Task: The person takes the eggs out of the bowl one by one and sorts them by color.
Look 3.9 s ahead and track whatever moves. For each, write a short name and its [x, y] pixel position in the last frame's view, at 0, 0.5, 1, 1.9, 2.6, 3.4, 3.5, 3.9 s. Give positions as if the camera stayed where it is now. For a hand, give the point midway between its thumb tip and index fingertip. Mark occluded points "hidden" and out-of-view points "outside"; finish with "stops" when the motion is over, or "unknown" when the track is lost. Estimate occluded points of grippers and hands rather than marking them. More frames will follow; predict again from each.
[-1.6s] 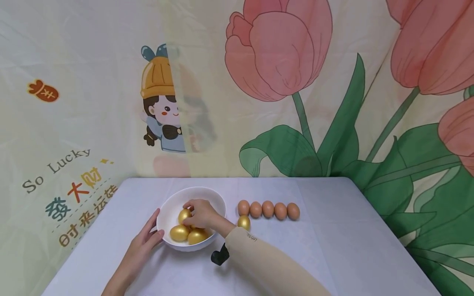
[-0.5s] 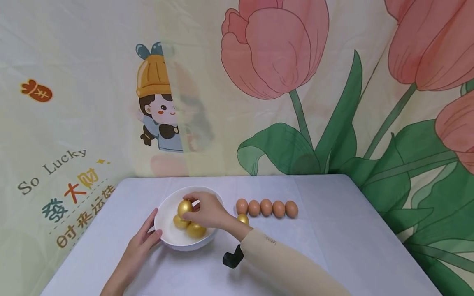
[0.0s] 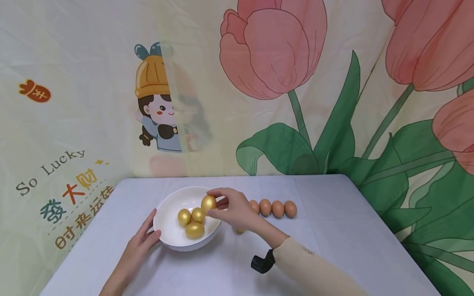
golden egg: [209, 204] [244, 212] [256, 221] stops
right hand: [204, 205] [242, 213] [253, 220] [251, 221] [251, 220] [253, 218] [252, 215] [235, 210]

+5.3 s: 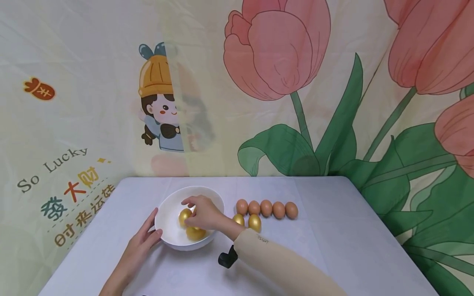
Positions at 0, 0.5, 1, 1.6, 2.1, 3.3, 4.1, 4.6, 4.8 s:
golden egg: [185, 218] [178, 220] [174, 224] [178, 218] [197, 214] [263, 221] [268, 227] stops
right hand: [181, 215] [174, 221] [168, 225] [172, 219] [192, 216] [260, 222] [264, 227] stops

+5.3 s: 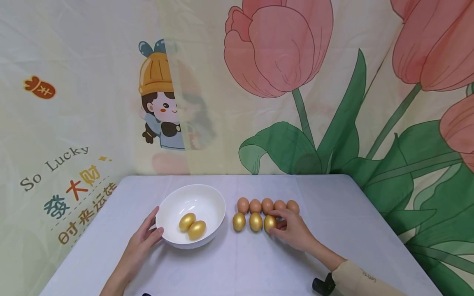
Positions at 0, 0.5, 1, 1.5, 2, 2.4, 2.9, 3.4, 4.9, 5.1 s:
golden egg: [187, 222] [187, 222] [187, 222] [187, 222] [187, 222] [187, 222] [187, 222] [187, 222] [177, 223] [176, 223]
right hand: [267, 223] [267, 223] [267, 223] [268, 223] [268, 216] [248, 212] [211, 212] [188, 212] [171, 225] [171, 225]

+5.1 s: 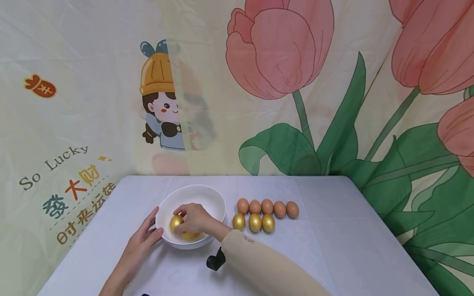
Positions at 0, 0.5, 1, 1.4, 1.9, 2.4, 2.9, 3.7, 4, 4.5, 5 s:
golden egg: [176, 224] [180, 216] [196, 214] [216, 210] [243, 219] [268, 224] [282, 226] stops
right hand: [171, 225] [174, 217] [190, 214] [211, 210] [241, 219] [265, 225] [281, 227] stops

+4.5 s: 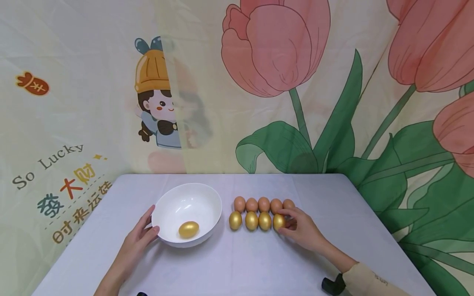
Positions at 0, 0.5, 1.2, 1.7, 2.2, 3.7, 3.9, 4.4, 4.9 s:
golden egg: [189, 229] [189, 229] [189, 229] [189, 229] [189, 229] [180, 225] [177, 225] [173, 224] [175, 221]
right hand: [276, 223] [277, 223] [282, 222] [268, 216] [223, 216] [174, 223] [171, 223] stops

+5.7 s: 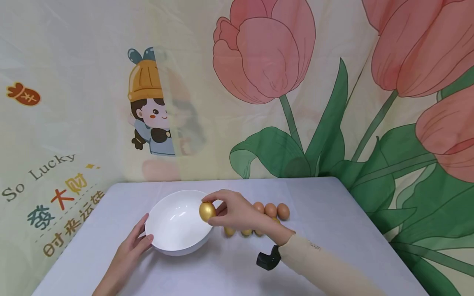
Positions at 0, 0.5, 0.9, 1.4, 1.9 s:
golden egg: [207, 211] [257, 206] [278, 214] [289, 220] [289, 226]
right hand: [203, 213] [254, 209] [275, 215] [287, 221] [287, 228]

